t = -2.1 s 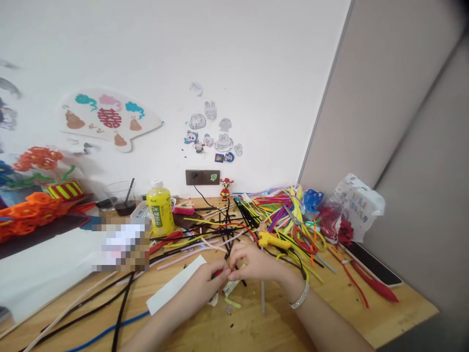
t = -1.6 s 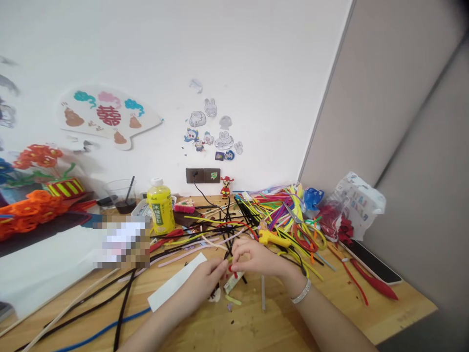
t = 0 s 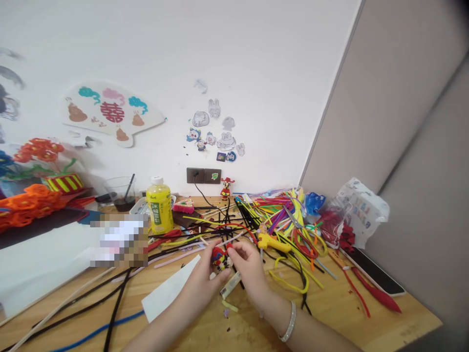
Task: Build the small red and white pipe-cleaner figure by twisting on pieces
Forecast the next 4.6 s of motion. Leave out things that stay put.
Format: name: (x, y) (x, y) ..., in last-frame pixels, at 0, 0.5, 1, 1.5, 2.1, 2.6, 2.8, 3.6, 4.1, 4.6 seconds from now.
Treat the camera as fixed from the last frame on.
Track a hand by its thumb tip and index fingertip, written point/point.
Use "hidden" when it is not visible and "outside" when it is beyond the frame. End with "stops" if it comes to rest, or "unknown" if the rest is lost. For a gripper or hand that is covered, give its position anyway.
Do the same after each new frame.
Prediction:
small red and white pipe-cleaner figure: (221, 259) (222, 257) (223, 256) (222, 256) (218, 247) (221, 253) stops
left hand: (228, 267)/(223, 242) (223, 270)/(221, 245) (223, 268)/(222, 244) (224, 266)/(222, 243) (219, 258)/(217, 235) (220, 264)/(220, 241) stops

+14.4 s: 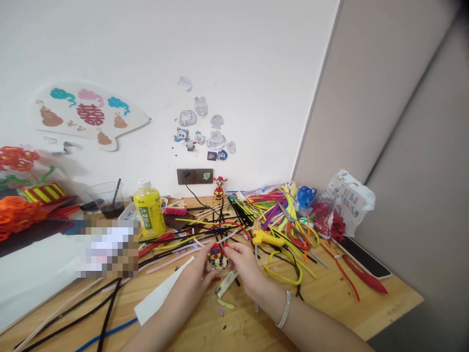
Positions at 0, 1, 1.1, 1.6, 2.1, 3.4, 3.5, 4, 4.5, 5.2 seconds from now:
small red and white pipe-cleaner figure: (217, 257) (216, 258) (216, 257) (190, 244) (205, 251) (208, 249) (210, 250) (212, 250) stops
white lighter: (226, 284) (226, 284) (226, 284) (226, 284) (226, 284) (224, 247) (225, 246) hidden hidden (231, 240)
left hand: (214, 268)/(215, 244) (213, 270)/(215, 244) (214, 267)/(215, 243) (198, 253)/(192, 232) (207, 259)/(207, 237) (212, 257)/(207, 232) (213, 259)/(209, 233) (214, 261)/(210, 234) (216, 261)/(211, 234) (217, 264)/(213, 236)
right hand: (224, 250)/(226, 256) (223, 250)/(226, 260) (226, 247)/(226, 254) (230, 243)/(229, 247) (223, 245)/(220, 250) (225, 248)/(230, 258) (226, 248)/(233, 259) (225, 250)/(233, 261) (226, 249)/(233, 260) (232, 240)/(237, 251)

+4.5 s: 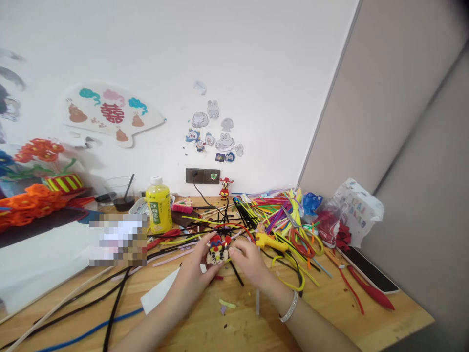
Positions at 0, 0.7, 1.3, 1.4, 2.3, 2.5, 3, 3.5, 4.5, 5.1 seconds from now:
small red and white pipe-cleaner figure: (218, 249) (220, 251) (221, 254) (221, 253) (218, 250) (219, 250) (219, 251) (211, 250) (197, 252) (196, 255)
white lighter: hidden (236, 240) (234, 241) (235, 239) (232, 242) (233, 242) (242, 240) (235, 246) (224, 288) (229, 283)
left hand: (220, 259)/(217, 233) (221, 262)/(218, 235) (223, 265)/(220, 236) (223, 264)/(221, 236) (211, 262)/(219, 239) (212, 262)/(218, 239) (218, 262)/(219, 236) (219, 258)/(213, 238) (199, 246)/(200, 244) (198, 245)/(201, 244)
right hand: (230, 249)/(237, 260) (237, 240)/(241, 251) (237, 241)/(240, 252) (240, 239)/(242, 250) (232, 244)/(242, 257) (233, 242)/(240, 256) (232, 241)/(230, 245) (224, 248)/(223, 251) (226, 283)/(223, 271) (250, 243)/(245, 244)

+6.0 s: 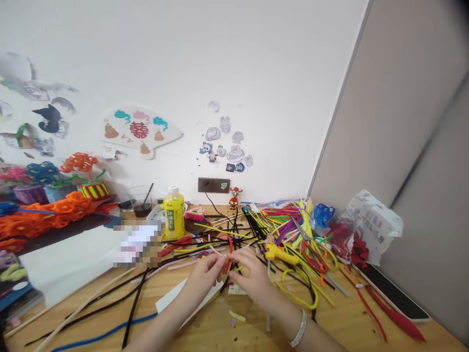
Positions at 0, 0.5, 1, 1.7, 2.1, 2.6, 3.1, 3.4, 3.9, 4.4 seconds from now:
red pipe cleaner: (229, 250) (228, 249) (211, 249) (212, 250) (212, 247) (210, 242) (226, 227) (219, 223) (210, 219) (222, 219)
red-handled scissors: (311, 255) (311, 255) (311, 255) (311, 255) (311, 255) (311, 255) (312, 246) (314, 231) (253, 258) (252, 261)
left hand: (229, 257)/(228, 271) (232, 258)/(230, 270) (232, 257)/(227, 266) (234, 264)/(229, 274) (230, 263)/(227, 272) (230, 258)/(225, 270) (223, 257)/(224, 262) (219, 249)/(216, 258) (213, 242)/(211, 253) (214, 247)/(213, 256)
right hand: (230, 271)/(224, 258) (230, 280)/(225, 278) (233, 272)/(235, 271) (231, 277)/(233, 276) (233, 270)/(232, 281) (234, 260)/(234, 273) (312, 247)/(317, 245) (312, 234)/(320, 225) (249, 276)/(247, 251) (244, 271)/(243, 259)

